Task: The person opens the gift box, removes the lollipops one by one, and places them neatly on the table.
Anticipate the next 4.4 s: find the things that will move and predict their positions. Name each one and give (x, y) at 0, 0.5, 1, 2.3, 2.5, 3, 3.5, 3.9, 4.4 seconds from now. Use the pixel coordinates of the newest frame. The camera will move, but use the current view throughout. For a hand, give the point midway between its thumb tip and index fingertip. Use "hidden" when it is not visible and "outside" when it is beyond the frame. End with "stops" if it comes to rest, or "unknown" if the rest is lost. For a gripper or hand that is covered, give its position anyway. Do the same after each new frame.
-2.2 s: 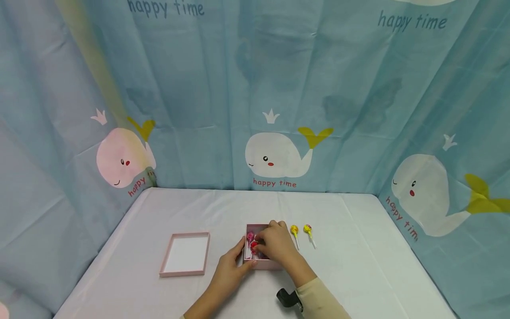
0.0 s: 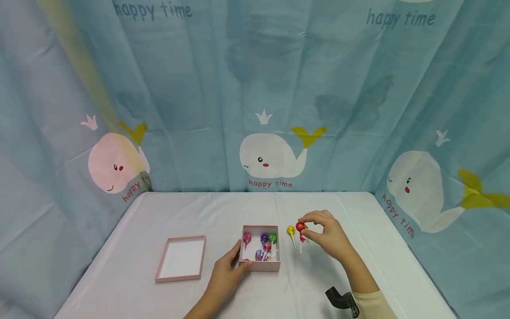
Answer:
red lollipop: (300, 231) (314, 226) (326, 225) (318, 229) stops
right hand: (296, 228) (310, 223) (322, 222) (313, 227) (312, 227) (312, 228) (313, 225) (312, 218) (300, 215)

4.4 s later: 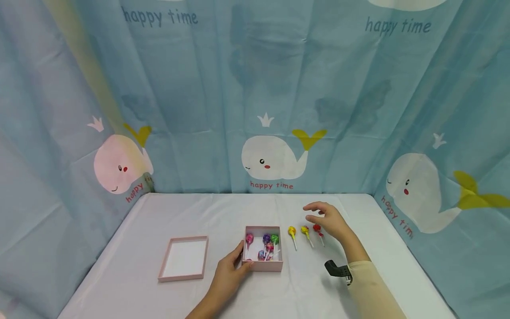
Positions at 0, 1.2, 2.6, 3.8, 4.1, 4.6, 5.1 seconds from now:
blue lollipop with yellow stick: (261, 256) (261, 256) (261, 256) (261, 254) (261, 254) (261, 248) (261, 237)
right hand: (300, 216) (269, 226) (254, 248) (253, 255) (254, 256) (251, 248) (252, 235)

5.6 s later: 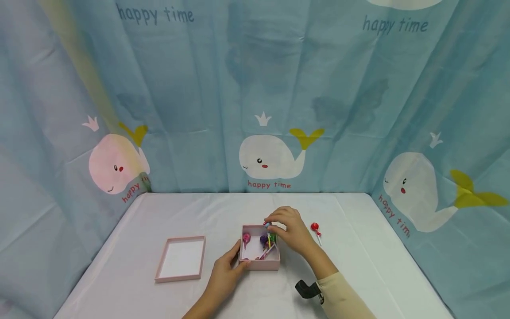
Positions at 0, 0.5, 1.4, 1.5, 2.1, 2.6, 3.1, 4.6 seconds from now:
blue lollipop with yellow stick: (268, 229) (291, 228) (326, 220) (329, 220) (332, 223) (329, 228) (326, 228) (325, 228)
right hand: (260, 227) (286, 227) (322, 217) (325, 217) (329, 219) (325, 223) (321, 225) (320, 218)

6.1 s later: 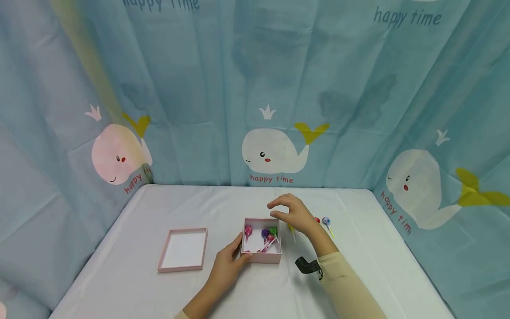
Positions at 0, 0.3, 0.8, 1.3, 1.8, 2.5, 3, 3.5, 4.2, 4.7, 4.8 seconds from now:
right hand: (264, 212) (257, 215) (250, 220) (246, 227) (242, 232) (243, 233) (242, 234) (242, 236) (241, 236) (243, 229) (245, 226)

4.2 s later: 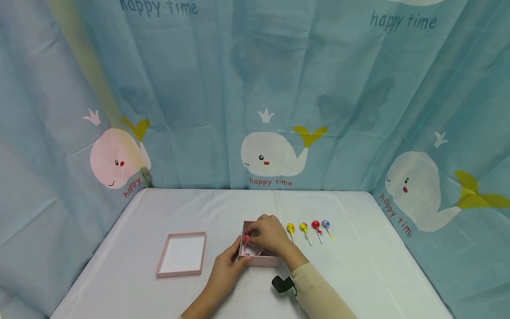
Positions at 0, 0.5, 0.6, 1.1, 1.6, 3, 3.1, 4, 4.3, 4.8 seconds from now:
pink lollipop: (246, 240) (247, 235) (248, 233) (264, 221) (293, 221) (343, 222) (342, 222) (337, 226) stops
right hand: (240, 240) (242, 232) (244, 230) (260, 217) (290, 218) (339, 219) (338, 218) (332, 222) stops

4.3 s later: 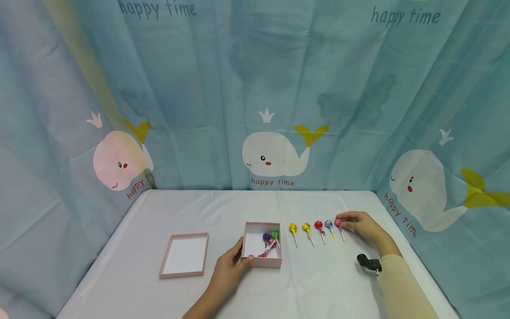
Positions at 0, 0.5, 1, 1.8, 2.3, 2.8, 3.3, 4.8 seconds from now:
right hand: (335, 222) (337, 220) (335, 213) (289, 214) (258, 239) (249, 246) (248, 256) (242, 255)

